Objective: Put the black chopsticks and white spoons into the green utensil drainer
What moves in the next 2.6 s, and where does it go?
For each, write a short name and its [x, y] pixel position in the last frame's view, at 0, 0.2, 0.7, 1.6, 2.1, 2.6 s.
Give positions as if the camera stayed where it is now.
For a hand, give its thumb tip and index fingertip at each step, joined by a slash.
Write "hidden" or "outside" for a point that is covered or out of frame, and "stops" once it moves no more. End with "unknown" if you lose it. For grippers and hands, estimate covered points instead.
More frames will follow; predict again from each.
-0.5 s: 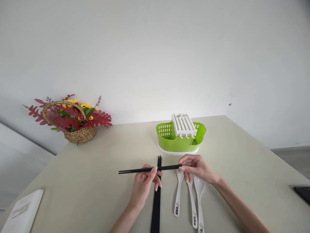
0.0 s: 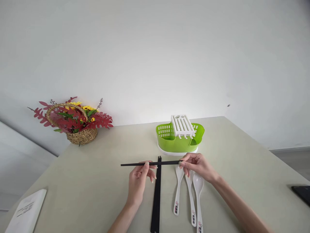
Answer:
pair of black chopsticks: [152, 164] [153, 161] [155, 151] [166, 122] stops
left hand: [148, 162]/[151, 164] [144, 160]/[147, 164] [150, 148]/[151, 150] [172, 118]/[166, 124] [171, 117]/[167, 120] [152, 123]/[151, 123]
right hand: [181, 164]/[182, 166] [182, 162]/[182, 166] [185, 160]/[184, 162] [197, 160]/[188, 157] [194, 163]/[185, 158] [195, 159]/[187, 156]

